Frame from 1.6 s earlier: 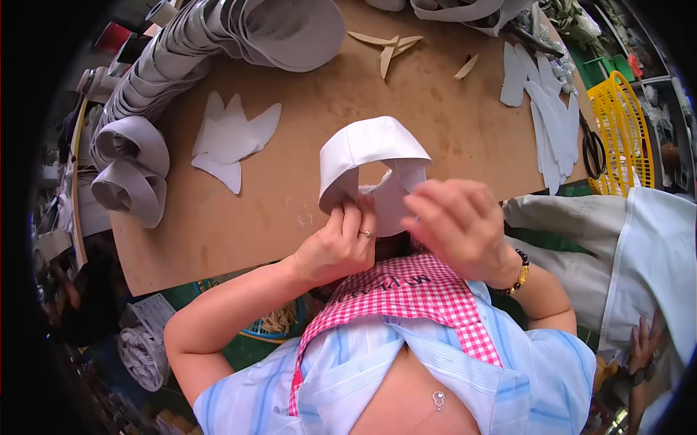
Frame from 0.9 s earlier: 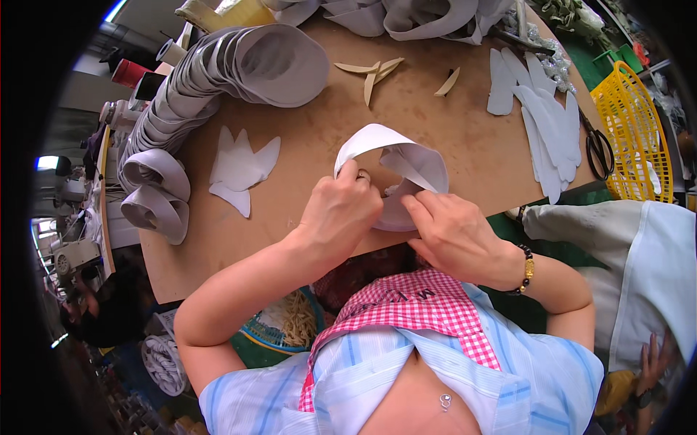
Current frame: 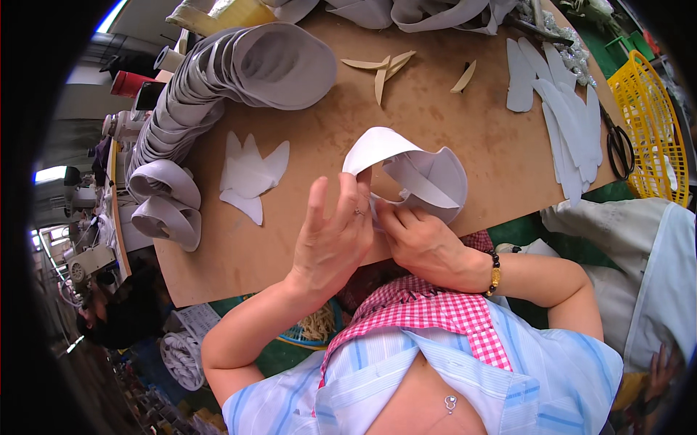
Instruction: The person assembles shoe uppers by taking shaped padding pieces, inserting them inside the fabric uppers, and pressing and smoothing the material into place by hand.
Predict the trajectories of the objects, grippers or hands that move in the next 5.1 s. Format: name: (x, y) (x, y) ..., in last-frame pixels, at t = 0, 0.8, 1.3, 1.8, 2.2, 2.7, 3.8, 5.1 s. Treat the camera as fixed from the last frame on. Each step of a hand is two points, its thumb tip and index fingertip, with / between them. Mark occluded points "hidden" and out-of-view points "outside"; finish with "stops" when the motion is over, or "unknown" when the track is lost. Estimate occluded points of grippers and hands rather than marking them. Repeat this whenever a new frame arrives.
white shoe upper with jeweled bow: (405, 176) (384, 190) (362, 178) (338, 148) (350, 195) (335, 226) (342, 227) (314, 232)
left hand: (350, 216)/(359, 183) (328, 223)/(340, 198) (309, 232)/(313, 210) (320, 239)/(316, 234) (332, 250)/(336, 232) (336, 270)/(333, 255) (352, 274)/(354, 257) (306, 279)/(307, 264)
right hand: (400, 242)/(386, 214) (394, 246)/(381, 211) (365, 233)/(349, 203) (378, 205)/(376, 193) (419, 210)/(406, 195) (376, 230)/(362, 215) (353, 251)/(335, 240) (363, 261)/(335, 243)

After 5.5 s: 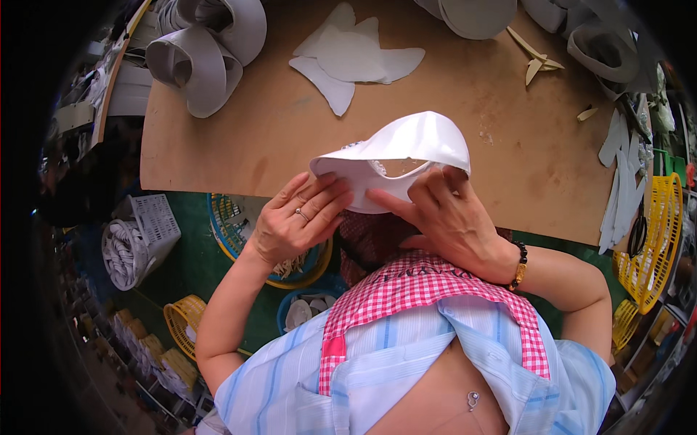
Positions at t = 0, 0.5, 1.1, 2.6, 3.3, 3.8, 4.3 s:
white shoe upper with jeweled bow: (394, 159) (407, 148) (489, 109) (501, 203) (470, 127) (450, 122) (477, 84)
left hand: (329, 213)/(346, 195) (370, 144)/(362, 129) (455, 100)/(462, 84) (456, 142)/(462, 130) (422, 104)/(408, 111) (391, 166)/(414, 138) (447, 149)/(450, 119)
right hand: (411, 240)/(373, 189) (445, 197)/(431, 153) (529, 93)/(517, 99) (492, 181)/(464, 180) (573, 152)/(543, 135) (438, 211)/(440, 151) (555, 191)/(577, 165)

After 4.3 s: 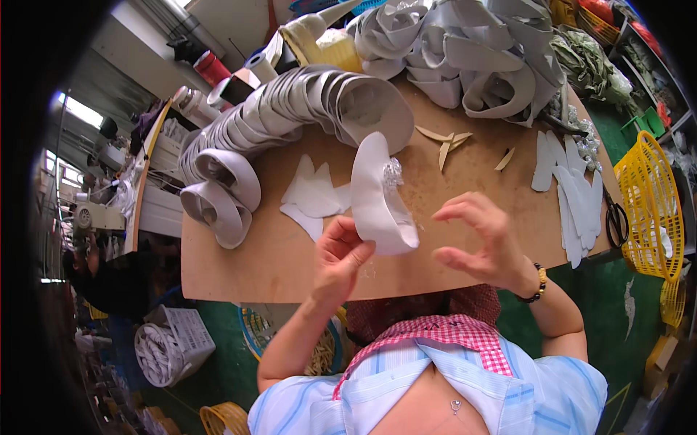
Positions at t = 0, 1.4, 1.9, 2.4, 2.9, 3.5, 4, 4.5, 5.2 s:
white shoe upper with jeweled bow: (380, 198) (380, 214) (382, 213) (355, 209) (221, 250) (209, 199) (216, 210) (221, 226) (230, 228)
white shoe upper with jeweled bow: (216, 213) (216, 213) (216, 213) (216, 213) (216, 213) hidden hidden (300, 223) (232, 243)
white shoe upper with loose lining: (228, 176) (228, 176) (228, 176) (228, 176) (228, 176) (228, 176) (250, 178) (309, 172) (372, 174)
left hand: (373, 246)/(370, 227) (334, 229)/(351, 229) (354, 255)/(359, 249) (351, 231)/(356, 223) (222, 265)/(221, 255) (219, 193)/(202, 199) (228, 218)/(222, 219) (235, 220)/(217, 210) (195, 243)/(184, 230)
right hand: (446, 244)/(455, 219) (413, 273)/(420, 258) (380, 271)/(391, 253) (400, 156)/(361, 177) (358, 239)/(351, 230) (405, 105)/(401, 94) (251, 194)/(264, 164) (321, 163)/(311, 158) (398, 170)/(386, 171)

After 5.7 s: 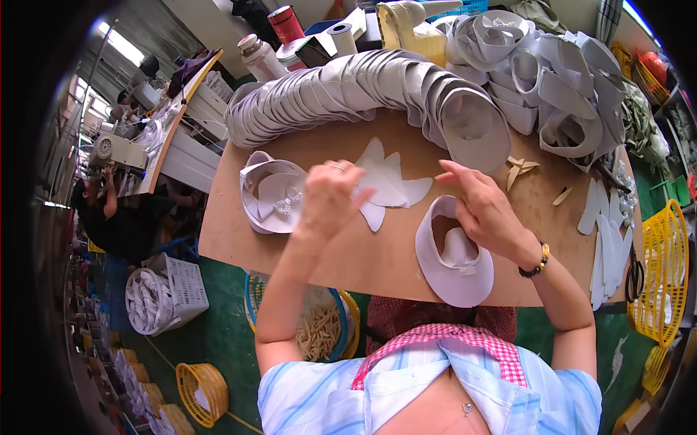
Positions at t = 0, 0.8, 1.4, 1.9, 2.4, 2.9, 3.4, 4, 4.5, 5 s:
white shoe upper with loose lining: (454, 250) (454, 250) (454, 250) (454, 250) (454, 250) (454, 250) (469, 246) (519, 214) (520, 222) (527, 218)
crescent-shaped white toe padding: (392, 187) (345, 184) (475, 275) (457, 278) (455, 280) (458, 275) (460, 279) (523, 195) (527, 205) hidden
left hand: (361, 188)/(353, 170) (307, 198)/(314, 192) (444, 291)/(440, 277) (432, 272)/(425, 272) (427, 277)/(428, 266) (433, 277)/(414, 241) (437, 262)/(405, 211) (468, 233)/(466, 214) (474, 251)/(460, 218) (456, 222)/(459, 203)
right hand: (458, 205)/(448, 165) (414, 192)/(411, 157) (498, 268)/(490, 264) (483, 267)/(481, 263) (488, 284)/(485, 264) (497, 256)/(504, 224) (490, 267)/(507, 219) (478, 241)/(479, 228) (475, 240)/(470, 232) (546, 202)/(552, 193)

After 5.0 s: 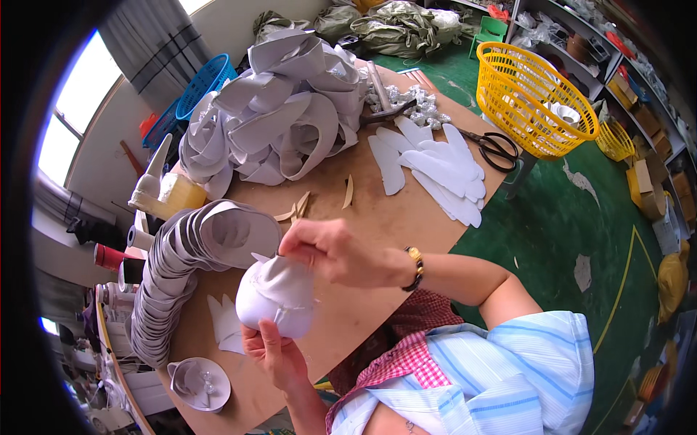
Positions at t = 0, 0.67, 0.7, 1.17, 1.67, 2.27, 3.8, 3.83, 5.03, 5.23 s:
white shoe upper with loose lining: (276, 296) (270, 309) (270, 308) (258, 292) (241, 287) (236, 297) (322, 350) (320, 352) (300, 324) (285, 315)
long white heel padding strip: (433, 171) (433, 156) (435, 155) (448, 146) (263, 258) (252, 273) (343, 358) (340, 359) (339, 327) (327, 319)
left hand: (262, 329)/(260, 308) (273, 335)/(249, 310) (273, 335)/(248, 309) (277, 318)/(248, 288) (281, 296)/(258, 261) (257, 318)/(266, 269) (334, 374)/(330, 373) (333, 373)/(330, 373) (321, 347)/(323, 336) (302, 344)/(303, 336)
right hand: (303, 244)/(302, 231) (447, 161)/(455, 162) (448, 158)/(455, 163) (463, 127)/(440, 136) (298, 268)/(292, 260) (284, 278)/(285, 270) (377, 349)/(365, 333) (367, 357)/(360, 341) (294, 289)/(305, 269) (305, 290)/(314, 288)

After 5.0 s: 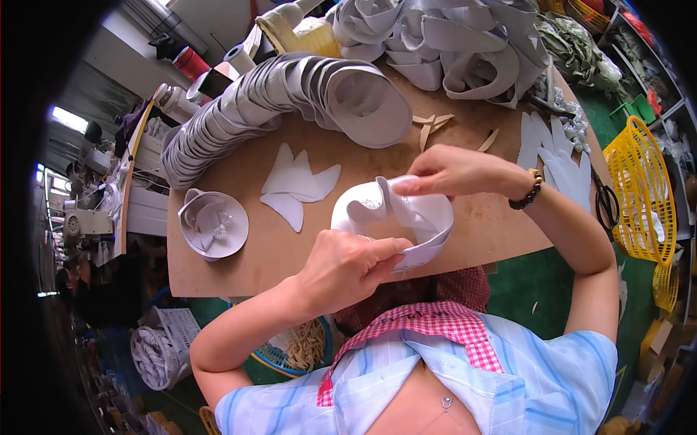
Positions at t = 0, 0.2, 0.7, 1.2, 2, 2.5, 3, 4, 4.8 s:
white shoe upper with loose lining: (393, 222) (389, 203) (395, 198) (393, 198) (426, 177) (433, 194) (412, 206) (394, 205) (378, 195)
long white heel padding strip: (427, 249) (425, 235) hidden hidden hidden hidden hidden hidden hidden
small curved tan foam padding: (489, 140) (489, 140) (489, 140) (489, 140) (489, 140) (489, 140) (489, 140) (489, 144) (465, 219)
left hand: (394, 257)/(405, 248) (379, 242)/(390, 235) (378, 225)/(400, 240) (358, 208)/(380, 228) (408, 216)/(414, 186) (411, 229)/(413, 198) (394, 256)/(401, 233) (391, 255)/(397, 235) (468, 245)/(467, 234)
right hand: (404, 186)/(419, 176) (418, 194)/(420, 198) (447, 204)/(421, 194) (442, 156)/(421, 145) (467, 165)/(447, 140) (446, 196)/(438, 151) (453, 246)/(440, 232) (496, 152)/(493, 139) (480, 240)/(475, 224)

